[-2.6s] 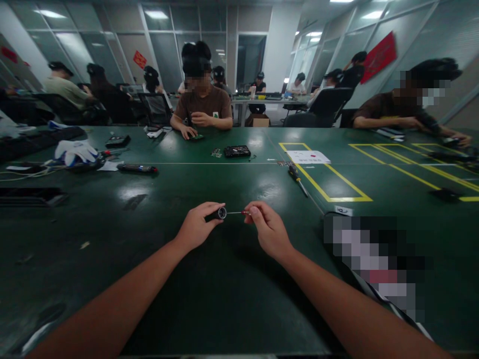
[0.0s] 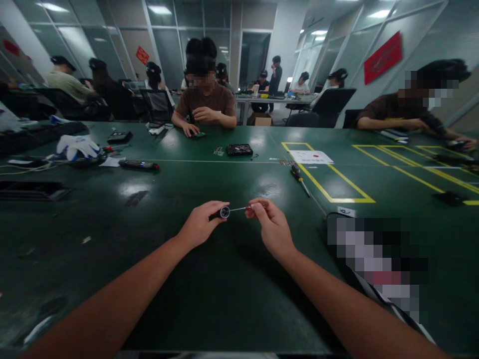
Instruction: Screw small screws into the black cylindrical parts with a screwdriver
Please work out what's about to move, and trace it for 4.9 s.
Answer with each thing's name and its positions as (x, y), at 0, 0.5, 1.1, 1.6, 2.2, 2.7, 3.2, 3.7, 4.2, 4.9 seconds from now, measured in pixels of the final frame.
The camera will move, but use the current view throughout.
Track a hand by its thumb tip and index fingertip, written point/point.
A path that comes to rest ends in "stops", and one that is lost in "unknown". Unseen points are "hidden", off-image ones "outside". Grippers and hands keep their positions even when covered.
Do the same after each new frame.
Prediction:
right hand: (254, 203)/(250, 203) (261, 198)/(257, 200) (254, 204)/(250, 202) (253, 206)/(250, 203) (255, 201)/(253, 201) (253, 206)/(247, 207) (259, 197)/(255, 205) (257, 200)/(253, 201) (255, 205)/(249, 206) (264, 195)/(259, 201)

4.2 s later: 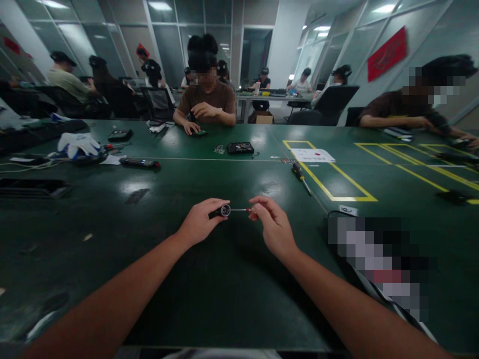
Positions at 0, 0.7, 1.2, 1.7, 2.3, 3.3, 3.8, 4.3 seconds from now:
right hand: (255, 203)/(250, 204) (264, 193)/(260, 199) (257, 200)/(253, 201) (256, 200)/(252, 200) (257, 198)/(251, 201) (257, 200)/(252, 202) (255, 202)/(251, 203) (259, 199)/(255, 201)

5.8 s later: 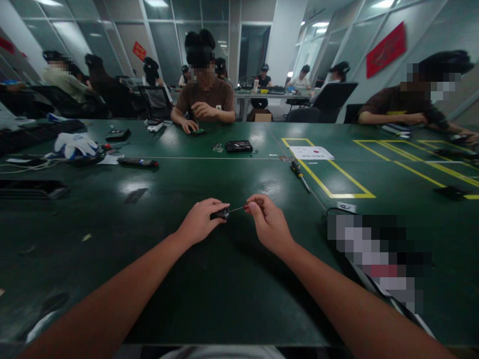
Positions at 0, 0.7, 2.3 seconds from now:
black cylindrical part: (221, 213) (220, 210) (143, 186)
left hand: (223, 218)/(230, 204) (222, 215)/(227, 202) (159, 185)/(156, 182)

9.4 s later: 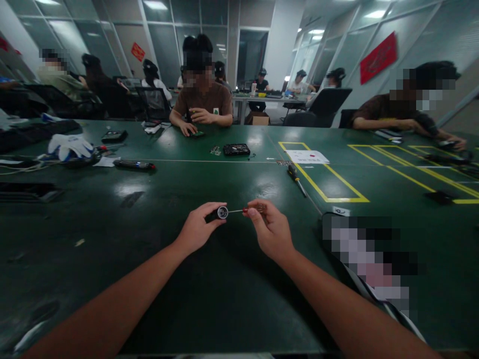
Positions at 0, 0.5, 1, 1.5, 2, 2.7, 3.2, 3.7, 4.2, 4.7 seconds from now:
small red-handled screwdriver: (245, 210) (247, 207) (243, 215) (247, 207) (251, 206) (251, 209) (249, 208) (248, 209) (254, 204) (259, 202)
black cylindrical part: (219, 213) (219, 213) (220, 216) (220, 215) (218, 212) (219, 214) (218, 215) (218, 215) (215, 210) (235, 220)
left hand: (222, 219)/(227, 204) (224, 219)/(228, 203) (223, 220)/(229, 206) (223, 220)/(230, 206) (223, 217)/(227, 203) (223, 219)/(228, 205) (222, 220)/(228, 205) (223, 220)/(228, 206) (221, 214)/(223, 200) (237, 227)/(240, 217)
right hand: (249, 209)/(247, 204) (254, 203)/(253, 202) (253, 209)/(243, 217) (255, 201)/(249, 202) (264, 195)/(257, 199) (260, 202)/(254, 203) (256, 204)/(251, 204) (255, 206)/(250, 204) (264, 199)/(258, 198) (269, 197)/(262, 197)

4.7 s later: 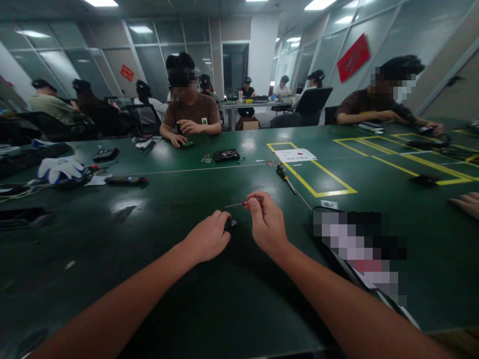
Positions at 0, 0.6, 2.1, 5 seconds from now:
small red-handled screwdriver: (244, 203) (243, 205) (238, 208) (237, 210)
black cylindrical part: (227, 224) (208, 214) hidden hidden
left hand: (228, 231)/(231, 221) (215, 215)/(215, 215) unknown
right hand: (252, 198)/(247, 198) (250, 199)/(244, 200) (243, 202)/(239, 204) (243, 203)/(238, 204)

